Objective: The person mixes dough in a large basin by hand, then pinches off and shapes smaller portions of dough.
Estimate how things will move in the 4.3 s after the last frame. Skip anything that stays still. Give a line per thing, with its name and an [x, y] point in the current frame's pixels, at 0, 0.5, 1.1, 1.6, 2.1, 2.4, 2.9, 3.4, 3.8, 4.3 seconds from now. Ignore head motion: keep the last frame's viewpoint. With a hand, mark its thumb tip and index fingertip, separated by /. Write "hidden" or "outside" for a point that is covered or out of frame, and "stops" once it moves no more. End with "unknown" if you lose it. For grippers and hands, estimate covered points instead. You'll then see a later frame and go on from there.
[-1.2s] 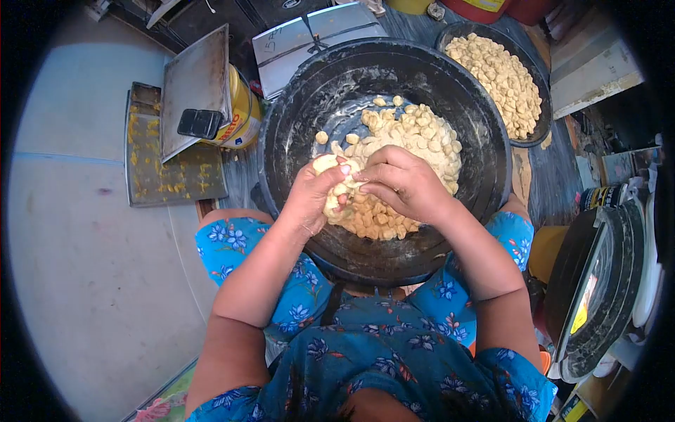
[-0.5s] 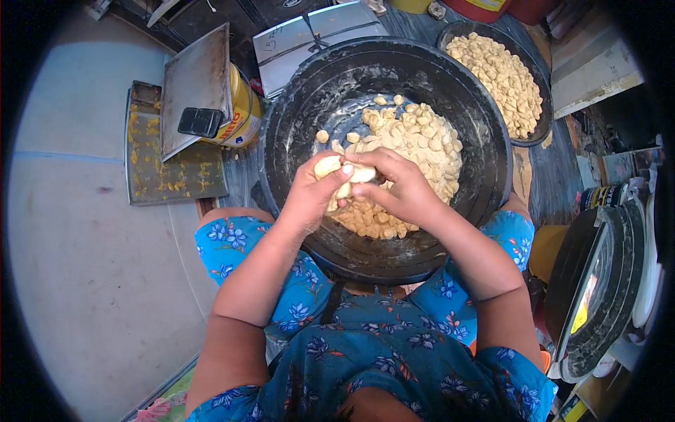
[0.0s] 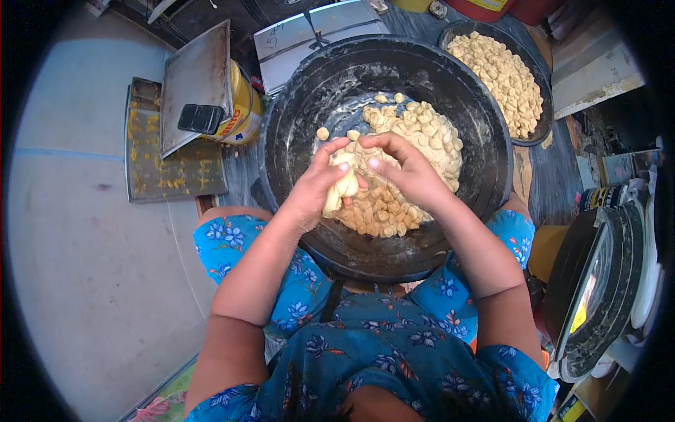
pale yellow lump of dough: [342, 183] [368, 159] [337, 169] [358, 172] [361, 166] [360, 164] [340, 156] [350, 149] [400, 136] [367, 175]
left hand: [345, 162]/[348, 142] [354, 169]/[356, 169] [336, 170]/[332, 133] [351, 185]/[353, 165] [345, 173]/[353, 159] [323, 159]/[335, 149] [330, 158]/[316, 136] [320, 154]/[323, 129] [344, 185]/[341, 157] [356, 176]/[373, 172]
right hand: [371, 162]/[364, 149] [411, 125]/[403, 121] [346, 201]/[349, 155] [364, 177]/[365, 161] [371, 169]/[374, 148] [391, 141]/[395, 139] [362, 176]/[365, 162] [401, 142]/[392, 125] [404, 141]/[396, 124] [389, 133]/[378, 144]

